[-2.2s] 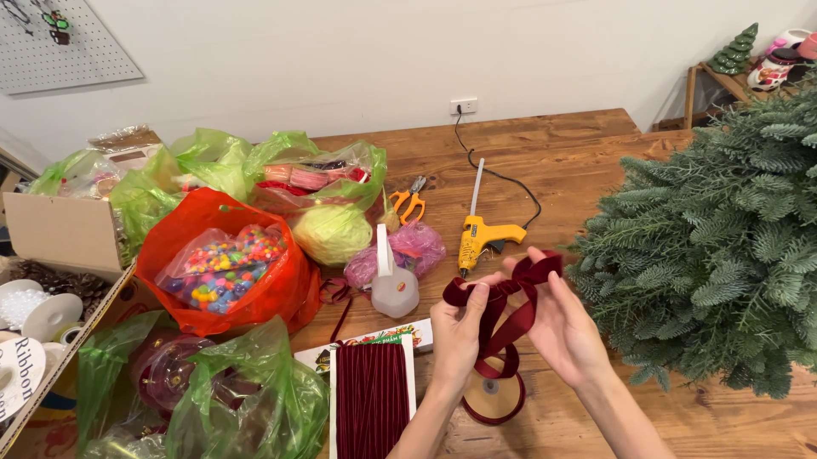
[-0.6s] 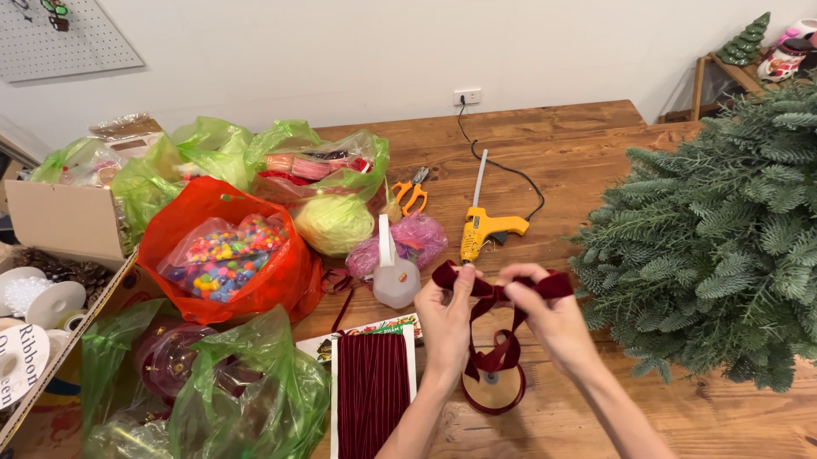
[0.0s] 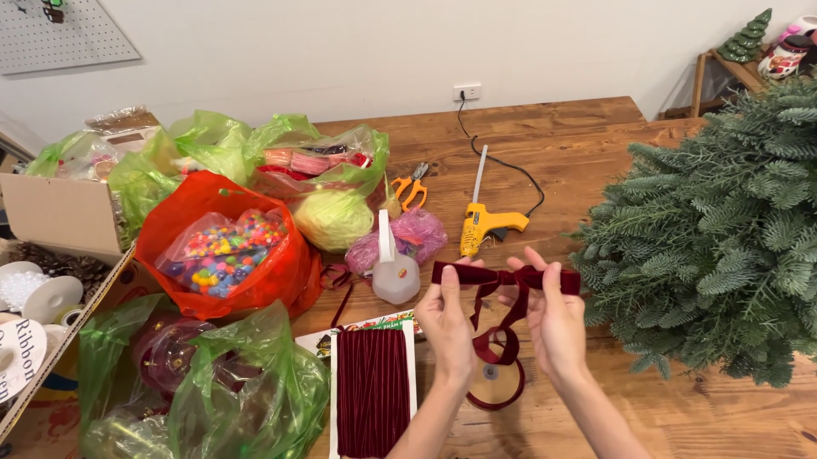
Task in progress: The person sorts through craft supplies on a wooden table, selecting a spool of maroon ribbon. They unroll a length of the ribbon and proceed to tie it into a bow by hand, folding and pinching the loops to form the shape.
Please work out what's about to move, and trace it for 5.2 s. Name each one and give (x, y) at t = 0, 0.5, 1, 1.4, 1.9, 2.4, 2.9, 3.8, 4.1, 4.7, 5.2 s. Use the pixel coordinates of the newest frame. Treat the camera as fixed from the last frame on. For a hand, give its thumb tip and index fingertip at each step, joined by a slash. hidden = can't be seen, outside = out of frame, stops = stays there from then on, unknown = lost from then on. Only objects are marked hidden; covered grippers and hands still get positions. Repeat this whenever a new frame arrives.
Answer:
maroon velvet ribbon bow: (506, 279) (491, 280) (502, 285) (529, 266) (515, 290) (520, 288) (534, 270) (523, 278) (532, 281) (527, 282) (527, 296)
left hand: (449, 269)/(474, 265) (425, 264)/(450, 257) (479, 294)/(483, 244) (472, 304)/(483, 292) (498, 298)/(491, 305) (497, 304)/(498, 305) (485, 305)/(475, 321) (497, 300)/(484, 246) (519, 318)/(510, 245) (517, 291)/(520, 275) (532, 285)/(542, 282)
right hand: (552, 266)/(523, 253) (559, 281)/(530, 266) (519, 286)/(498, 282) (531, 265)/(513, 266) (509, 292)/(505, 276) (515, 284)/(514, 282) (532, 269)/(527, 267) (509, 280)/(502, 273) (539, 258)/(504, 269) (567, 254)/(557, 250) (563, 252)/(543, 264)

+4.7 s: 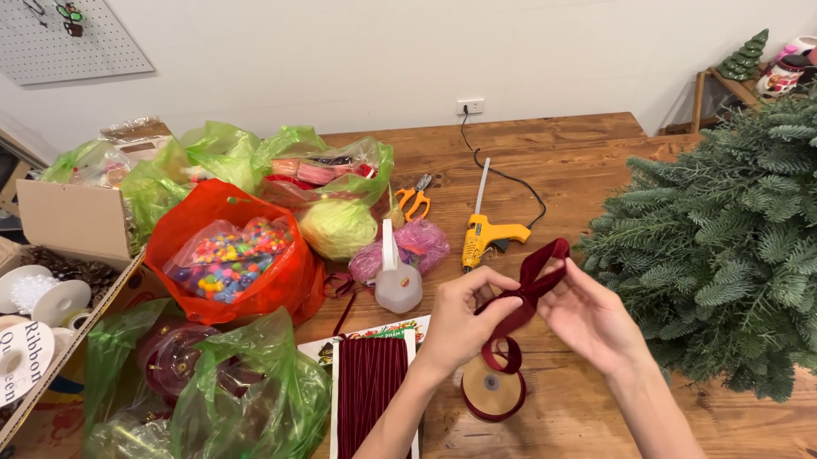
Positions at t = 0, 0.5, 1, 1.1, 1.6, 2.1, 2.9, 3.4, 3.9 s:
maroon velvet ribbon bow: (529, 289) (528, 304) (519, 303) (523, 308) (538, 312) (539, 307) (551, 291) (545, 286) (534, 294)
left hand: (519, 298)/(521, 282) (533, 292)/(543, 289) (520, 279)/(521, 288) (520, 281)/(520, 295) (526, 304)/(530, 312) (512, 287)/(514, 299) (539, 318)/(528, 279) (504, 274)/(512, 283) (483, 277)/(498, 290)
right hand: (567, 263)/(557, 259) (564, 261)/(544, 272) (516, 310)/(506, 293) (518, 308)/(507, 313) (543, 303)/(544, 334) (544, 298)/(543, 330) (563, 282)/(547, 271) (569, 280)/(546, 272) (556, 288)/(538, 281)

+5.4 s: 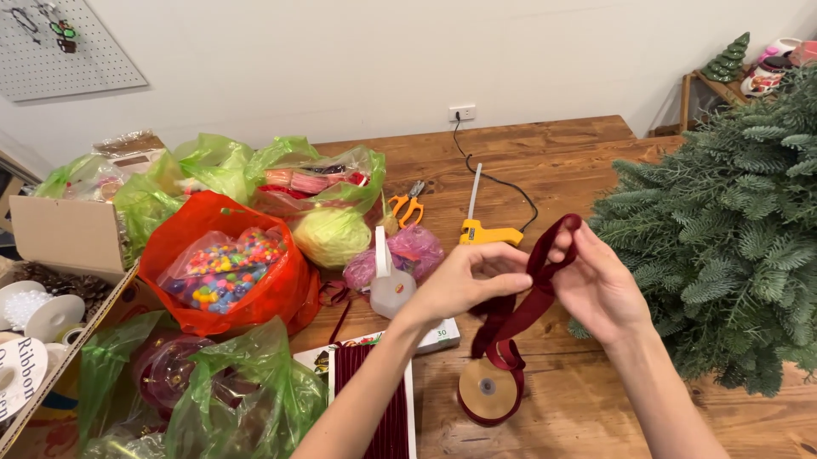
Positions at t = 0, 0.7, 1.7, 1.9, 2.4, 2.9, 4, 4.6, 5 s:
maroon velvet ribbon bow: (536, 278) (539, 285) (533, 316) (534, 307) (517, 298) (521, 303) (514, 294) (507, 291) (513, 301)
left hand: (535, 290)/(540, 269) (538, 270)/(529, 266) (498, 278)/(503, 290) (485, 260)/(474, 270) (506, 285)/(504, 272) (514, 296)/(506, 300) (506, 274)/(504, 289) (498, 271)/(494, 270) (505, 278)/(500, 270)
right hand: (576, 235)/(565, 222) (539, 279)/(531, 302) (530, 300)/(527, 325) (537, 296)/(538, 325) (526, 291)/(521, 318) (516, 312)/(514, 308) (517, 312)/(521, 305) (516, 289)/(491, 303) (516, 305)/(506, 312)

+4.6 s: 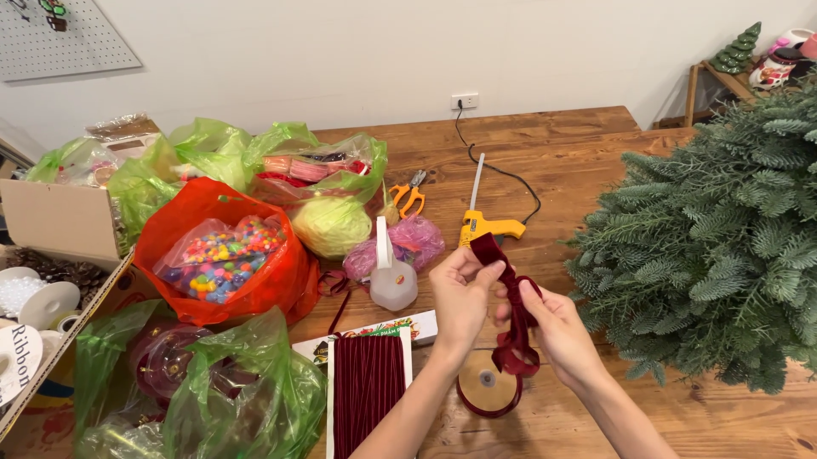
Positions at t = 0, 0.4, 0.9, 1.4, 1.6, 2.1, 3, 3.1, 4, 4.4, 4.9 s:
maroon velvet ribbon bow: (512, 286) (518, 295) (517, 293) (533, 280) (526, 292) (655, 244) outside outside outside outside outside
left hand: (503, 265)/(499, 264) (511, 273)/(506, 264) (527, 255)/(525, 255) (518, 284)/(518, 278) (510, 283)/(507, 287) (652, 235)/(635, 243) outside outside outside outside outside
right hand: (522, 284)/(495, 297) (520, 299)/(510, 306) (513, 298)/(497, 303) (544, 278)/(529, 270) (528, 293)/(522, 284) (663, 243)/(655, 239) outside outside outside outside outside

